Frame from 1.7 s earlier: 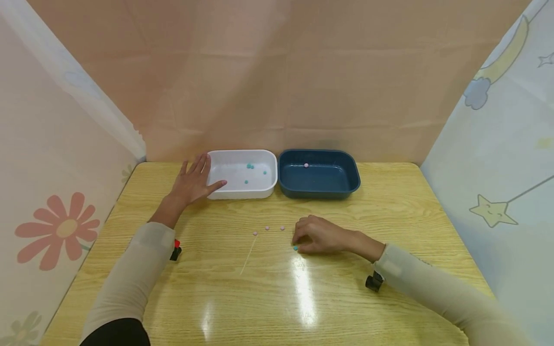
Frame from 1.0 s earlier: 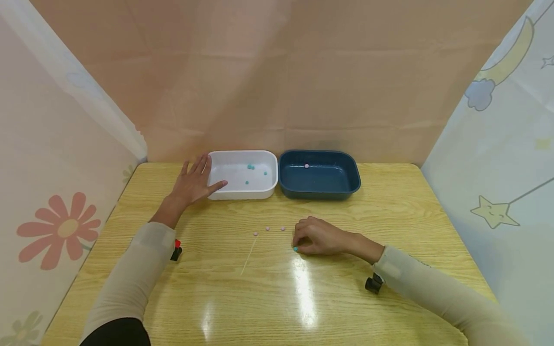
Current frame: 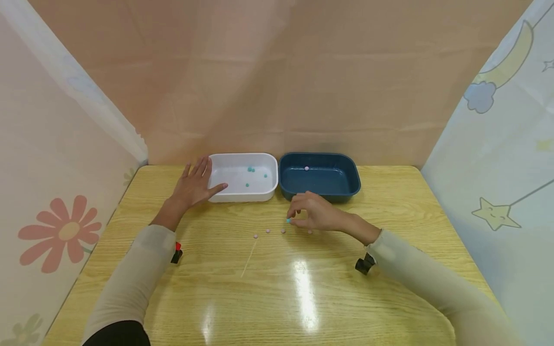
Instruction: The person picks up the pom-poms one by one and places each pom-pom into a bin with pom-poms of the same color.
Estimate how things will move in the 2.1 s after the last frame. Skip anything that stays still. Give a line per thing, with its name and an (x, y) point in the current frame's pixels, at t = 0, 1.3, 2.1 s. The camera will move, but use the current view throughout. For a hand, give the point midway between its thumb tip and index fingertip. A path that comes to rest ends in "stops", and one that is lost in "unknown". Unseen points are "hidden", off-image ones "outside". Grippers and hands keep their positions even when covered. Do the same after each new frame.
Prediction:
teal pom-pom: (288, 220) (279, 178) (271, 169)
right hand: (293, 224) (282, 180) (274, 169)

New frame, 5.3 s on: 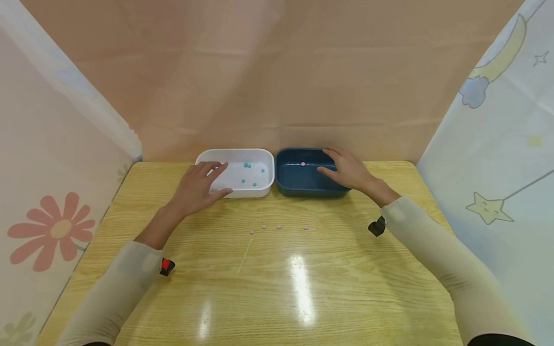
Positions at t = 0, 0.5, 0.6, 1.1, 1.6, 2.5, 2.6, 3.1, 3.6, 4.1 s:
pink pom-pom: (252, 232) (252, 232) (252, 232) (252, 232) (252, 232) (253, 231) (253, 231) (258, 228) (263, 214) (271, 196)
left hand: (230, 179) (243, 202) (245, 208) (253, 230) (254, 234) (257, 236) (257, 235) (262, 232) (267, 217) (275, 199)
right hand: (326, 159) (336, 161) (337, 162) (339, 165) unknown

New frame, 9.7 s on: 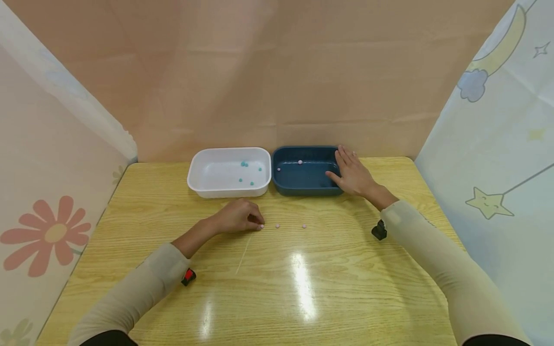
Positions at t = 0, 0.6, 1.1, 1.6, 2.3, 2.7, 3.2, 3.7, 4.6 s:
pink pom-pom: (261, 226) (263, 225) (269, 216) (274, 201) (280, 180) (280, 171) (282, 163) (283, 158) (288, 164)
left hand: (267, 230) (267, 229) (272, 220) (278, 204) (285, 183) (285, 172) (287, 164) stops

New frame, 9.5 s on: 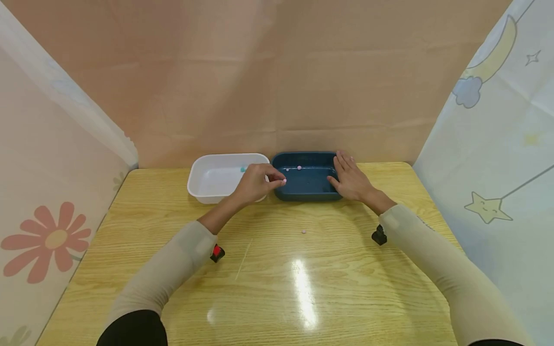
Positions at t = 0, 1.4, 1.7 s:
pink pom-pom: (285, 181) (283, 162) (284, 169)
left hand: (289, 183) (287, 164) (287, 163)

